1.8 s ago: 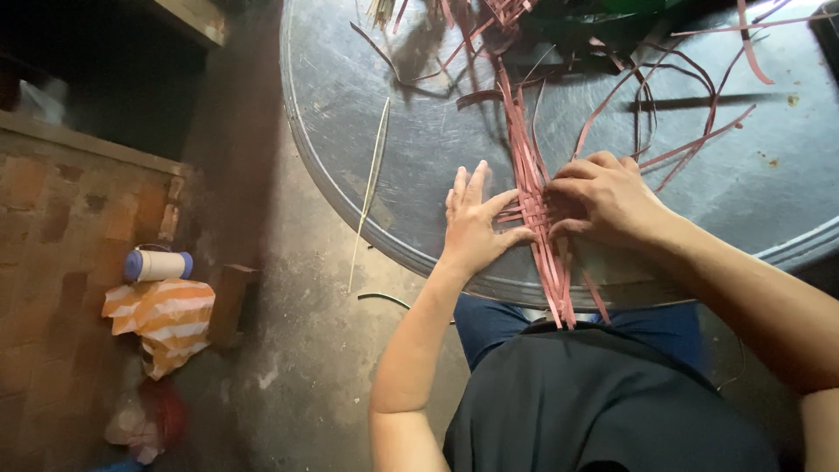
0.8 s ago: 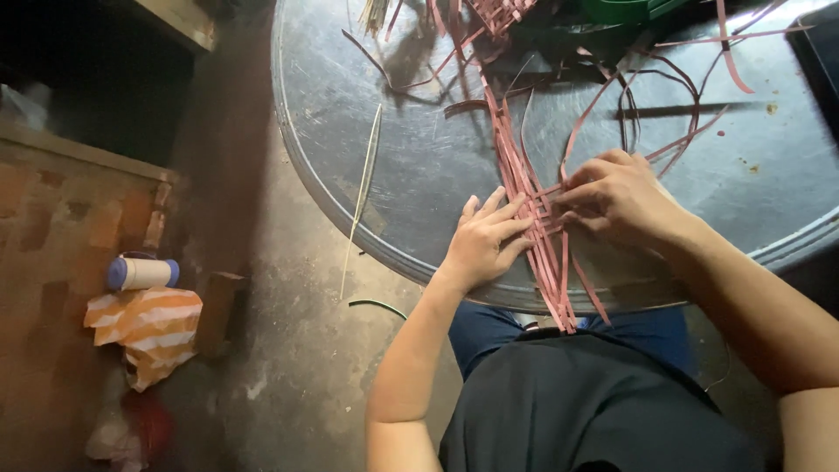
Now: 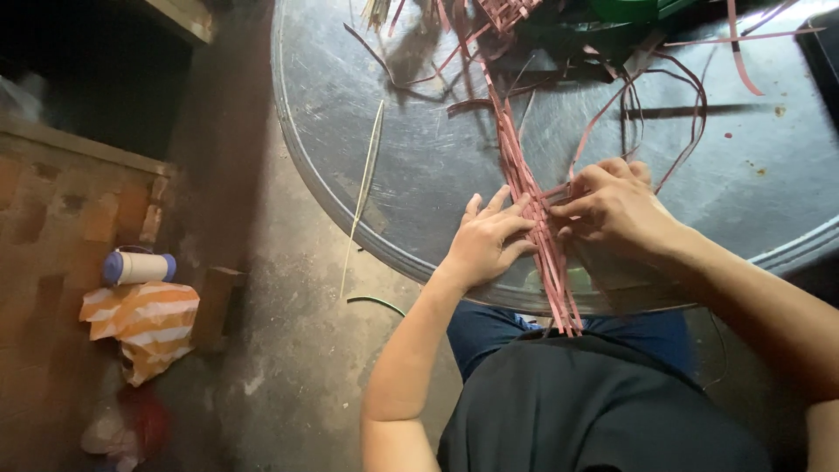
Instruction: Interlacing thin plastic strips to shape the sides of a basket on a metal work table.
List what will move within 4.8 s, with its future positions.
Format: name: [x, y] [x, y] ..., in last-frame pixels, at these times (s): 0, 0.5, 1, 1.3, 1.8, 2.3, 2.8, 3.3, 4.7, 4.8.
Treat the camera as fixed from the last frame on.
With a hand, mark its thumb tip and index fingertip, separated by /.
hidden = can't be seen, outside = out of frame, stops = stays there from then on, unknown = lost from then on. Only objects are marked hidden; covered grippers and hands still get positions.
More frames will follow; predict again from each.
long pink plastic strip: [570, 177] [567, 195] [568, 200] [570, 196] [562, 176] [562, 173] [564, 166] [564, 164] [564, 186] [564, 185]
left hand: [536, 246]/[535, 223] [531, 243]/[540, 227] [534, 245]/[544, 225] [541, 248]/[541, 230] [536, 243]/[535, 218] [538, 244]/[526, 216] [534, 243]/[523, 210] [535, 243]/[521, 214] [546, 239]/[549, 219] [543, 241]/[550, 219]
right hand: [562, 235]/[553, 218] [585, 258]/[583, 242] [578, 276]/[565, 248] [571, 275]/[564, 251] [567, 233]/[553, 205] [563, 242]/[546, 211] [549, 215]/[542, 194] [553, 225]/[542, 194] [574, 247]/[571, 206] [574, 248]/[571, 200]

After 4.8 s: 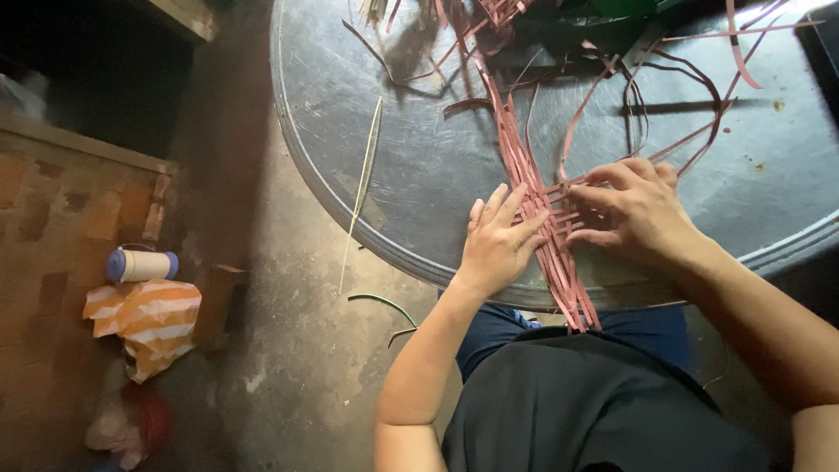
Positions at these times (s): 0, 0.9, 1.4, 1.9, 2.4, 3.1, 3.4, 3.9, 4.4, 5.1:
long pink plastic strip: [561, 181] [547, 180] [539, 173] stops
left hand: [540, 237]/[547, 216] [544, 238]/[544, 221] [544, 236]/[546, 218] [542, 236]/[556, 216] [544, 238]/[557, 219] [542, 241]/[545, 211] [541, 238]/[556, 215] [539, 248]/[551, 236] [540, 249]/[515, 207] [541, 250]/[522, 211]
right hand: [570, 244]/[568, 196] [569, 238]/[549, 208] [573, 239]/[545, 181] [566, 242]/[540, 182] [580, 258]/[562, 226] [593, 242]/[569, 231] [589, 241]/[560, 230] [595, 153]/[592, 140] [554, 216]/[547, 200] [555, 214]/[550, 200]

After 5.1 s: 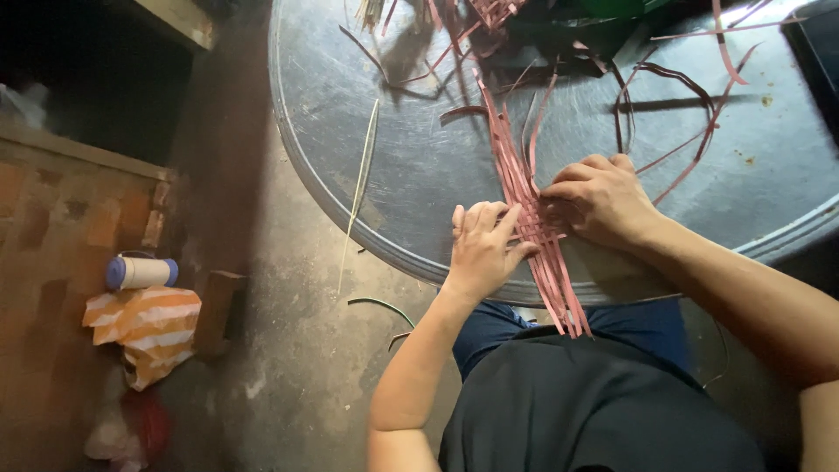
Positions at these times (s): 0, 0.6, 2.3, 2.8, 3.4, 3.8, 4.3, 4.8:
thin pink plastic strip: hidden hidden hidden [622, 200] [567, 183] [653, 192] [659, 183] [652, 187]
left hand: [538, 246]/[518, 208] [544, 248]/[551, 224] [515, 234]/[520, 225] [519, 240]/[523, 227] [523, 237]/[516, 214] [561, 252]/[535, 215] stops
right hand: [550, 211]/[546, 198] [606, 124]/[610, 118] [744, 219]/[761, 211] [681, 270]/[660, 253] [646, 268]/[630, 235] [568, 199]/[566, 189] [562, 197]/[558, 194] [551, 185]/[539, 175]

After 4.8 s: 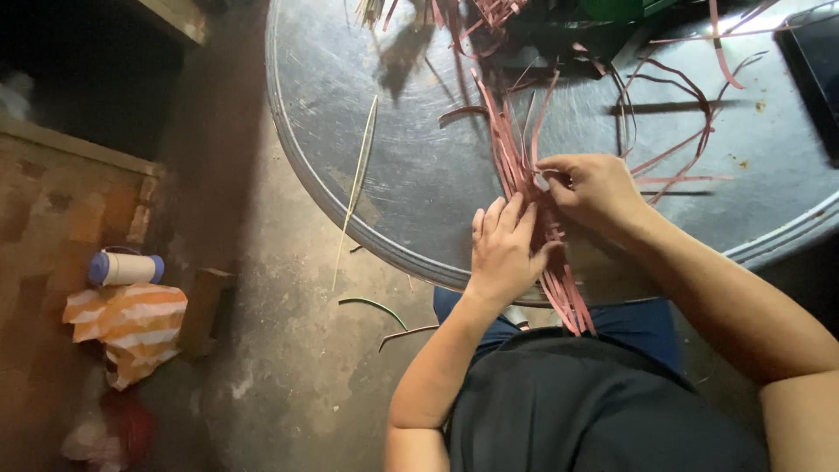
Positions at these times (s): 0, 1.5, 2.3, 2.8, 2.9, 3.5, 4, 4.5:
thin pink plastic strip: [649, 181] [631, 148] [551, 183] [541, 193] [540, 190] [546, 196] [633, 168] [635, 163]
left hand: [559, 243]/[534, 205] [531, 189]/[541, 182] [524, 176]/[521, 164] [531, 177]/[521, 165] [529, 178]/[520, 166] [527, 177]/[521, 168] [526, 153]/[525, 151] [539, 155]/[534, 151]
right hand: [549, 178]/[538, 168] [563, 186]/[557, 172] [574, 172]/[581, 182] [556, 203]/[555, 190] [557, 191]/[552, 187] [562, 197]/[555, 197] [551, 209]/[547, 206] [556, 209]/[557, 209]

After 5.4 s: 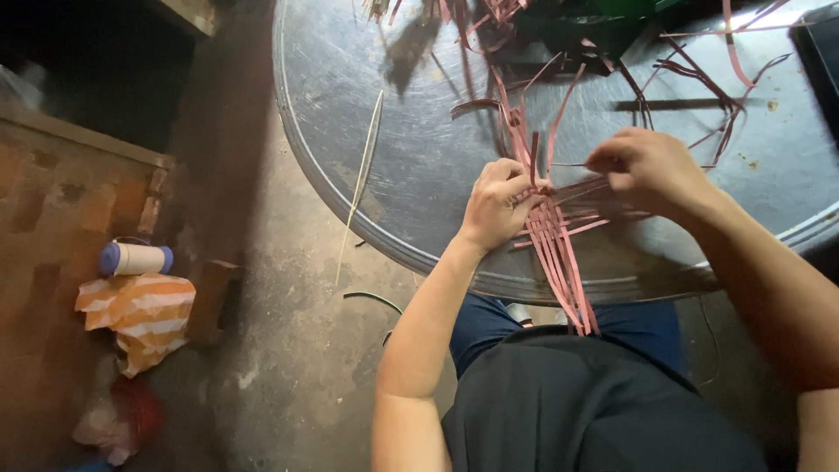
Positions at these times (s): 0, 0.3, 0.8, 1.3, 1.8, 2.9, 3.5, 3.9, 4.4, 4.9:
thin pink plastic strip: [577, 165] [557, 176] [560, 182] [562, 180] [560, 180] [562, 182] [556, 168] [555, 182] [554, 195] [571, 180]
left hand: [541, 195]/[543, 186] [539, 195]/[540, 180] [527, 182]/[531, 165] [521, 165]/[520, 159] [534, 164]/[532, 158] [539, 189]/[542, 166] [533, 197]/[539, 178] [529, 197]/[534, 178] [532, 194]/[535, 187] [534, 196]/[534, 187]
right hand: [609, 175]/[586, 169] [576, 179]/[564, 171] [570, 183]/[566, 180] [569, 183]/[567, 177] [570, 182]/[569, 176] [572, 183]/[569, 178] [576, 186]/[573, 181] stops

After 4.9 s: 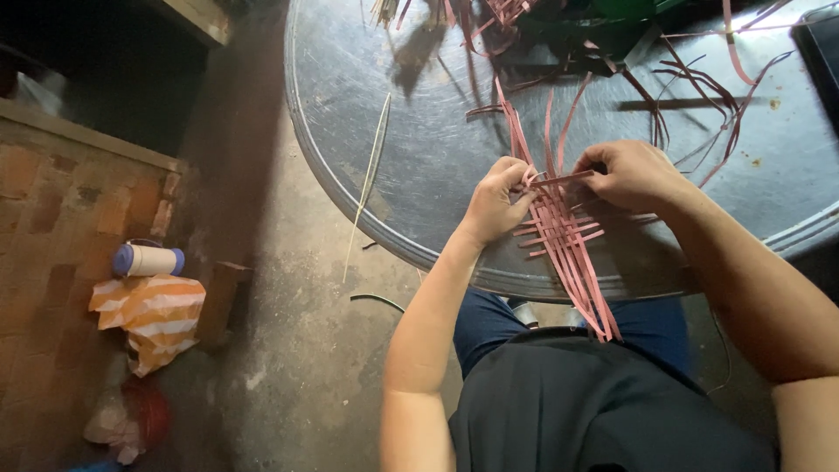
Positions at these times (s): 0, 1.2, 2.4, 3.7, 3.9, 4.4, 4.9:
left hand: [535, 192]/[536, 183] [534, 193]/[539, 163] [533, 190]/[534, 173] [546, 142]/[528, 147] [544, 143]/[527, 146] [542, 148]/[527, 151] [537, 155]/[536, 156]
right hand: [580, 180]/[574, 179] [575, 183]/[565, 174] [561, 201]/[544, 184] [558, 191]/[550, 186] [556, 193]/[551, 187] [557, 194]/[549, 186] [564, 192]/[551, 184]

